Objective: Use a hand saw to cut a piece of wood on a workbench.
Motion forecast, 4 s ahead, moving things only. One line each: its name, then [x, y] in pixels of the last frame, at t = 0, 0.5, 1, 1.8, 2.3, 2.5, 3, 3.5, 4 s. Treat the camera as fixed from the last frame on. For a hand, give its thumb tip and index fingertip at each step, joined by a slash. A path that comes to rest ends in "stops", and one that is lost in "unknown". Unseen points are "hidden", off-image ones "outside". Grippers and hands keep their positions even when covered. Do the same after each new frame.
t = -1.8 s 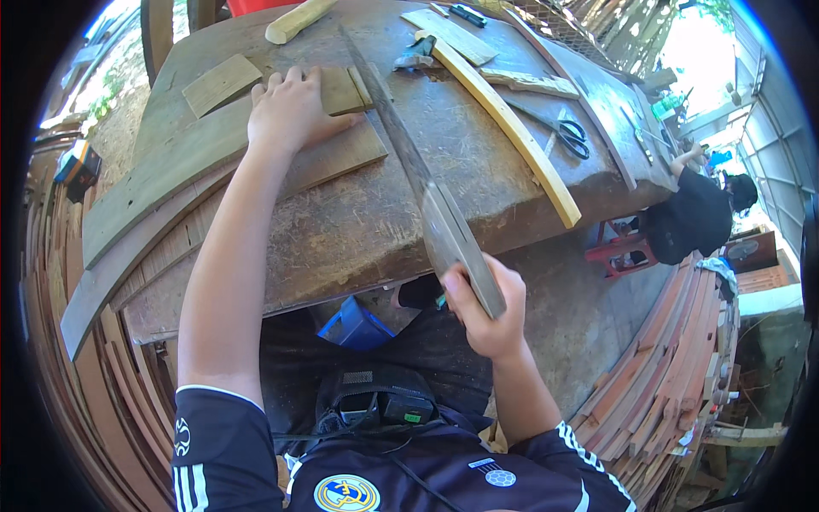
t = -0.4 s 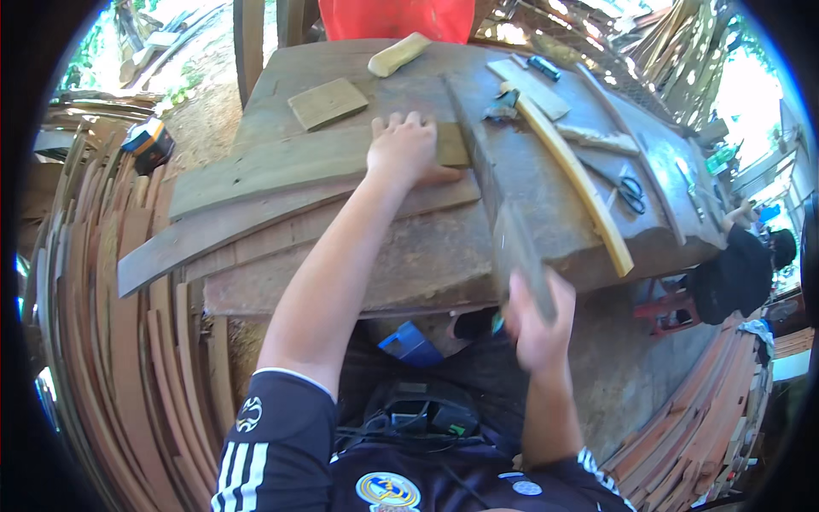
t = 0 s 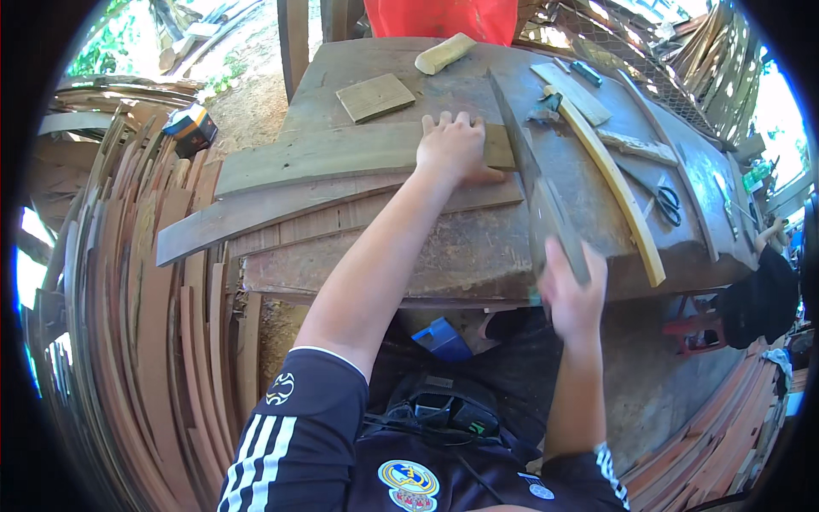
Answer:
hand saw with wooden handle: [536, 182] [526, 179] [539, 206] [529, 166] [535, 163] [522, 150] [534, 153] [537, 166] [526, 200]
left hand: [499, 178]/[469, 125] [500, 173]/[467, 123] [498, 170]/[462, 119] [507, 184]/[478, 130] [516, 188]/[488, 133] [509, 182]/[478, 130] [513, 180]/[478, 132] [508, 182]/[477, 129] [493, 173]/[467, 126]
right hand: [550, 257]/[543, 276] [547, 252]/[543, 272] [557, 274]/[555, 298] [533, 229]/[531, 252] [541, 224]/[538, 249] [535, 215]/[534, 238] [544, 211]/[539, 229] [535, 239]/[531, 253] [526, 276]/[524, 289]

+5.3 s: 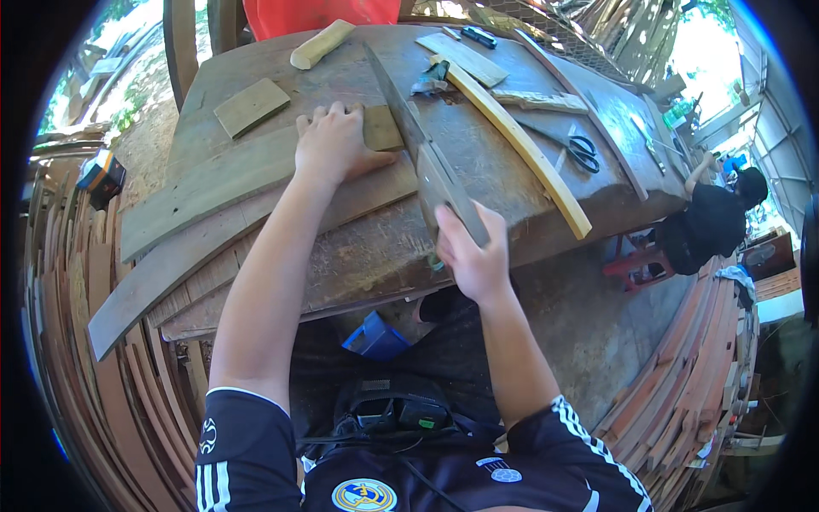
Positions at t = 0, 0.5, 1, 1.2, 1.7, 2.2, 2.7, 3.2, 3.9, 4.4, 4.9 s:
hand saw with wooden handle: [421, 146] [432, 197] [439, 174] [430, 185] [446, 195] [439, 161] [440, 156] [465, 206] [462, 220] [454, 177] [454, 191]
left hand: [392, 162]/[355, 113] [391, 163]/[356, 112] [392, 155]/[352, 111] [392, 156]/[353, 114] [404, 159]/[358, 117] [413, 168]/[374, 118] [412, 165]/[368, 129] [409, 157]/[360, 119] [410, 159]/[365, 114] [414, 159]/[369, 119] [414, 157]/[363, 124]
right hand: [441, 224]/[447, 247] [453, 277]/[449, 289] [466, 250]/[466, 270] [452, 265]/[453, 280] [468, 272]/[469, 290] [458, 208]/[459, 232] [457, 195]/[461, 215] [486, 266]/[487, 285] [484, 288]/[477, 284] [469, 242]/[472, 259] [477, 258]/[478, 273]

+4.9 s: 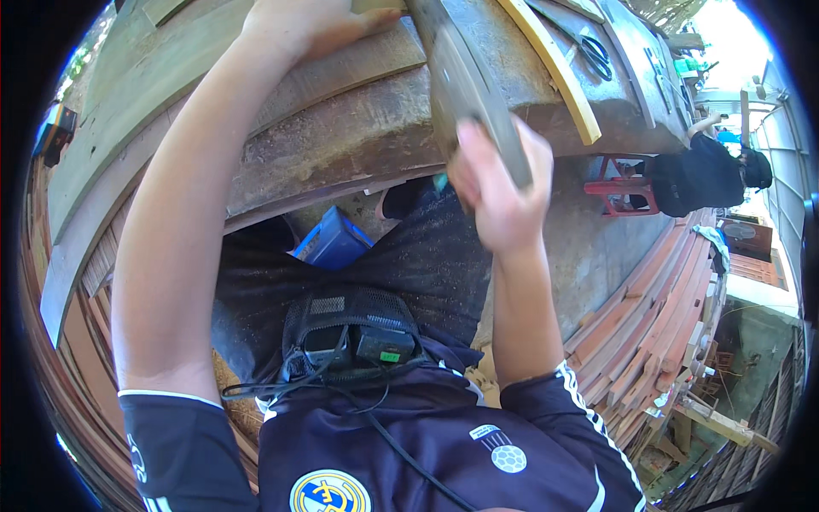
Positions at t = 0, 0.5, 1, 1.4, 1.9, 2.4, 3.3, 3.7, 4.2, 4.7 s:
hand saw with wooden handle: [447, 45] [465, 73] [447, 17] [452, 21] [474, 86] [454, 45] [455, 24] [460, 25] [442, 26] [459, 50]
left hand: [392, 13]/outside [395, 22]/outside [398, 21]/outside [398, 20]/outside [395, 21]/outside [389, 15]/outside [399, 19]/outside [413, 34]/outside [400, 40]/outside [405, 46]/outside
right hand: [472, 138]/[470, 160] [491, 158]/[477, 164] [470, 108]/[470, 134] [463, 109]/[463, 133] [488, 170]/[479, 185] [468, 137]/[472, 166] [456, 103]/[458, 126] [474, 111]/[480, 137] [447, 139]/[452, 160] [436, 200]/[437, 202]

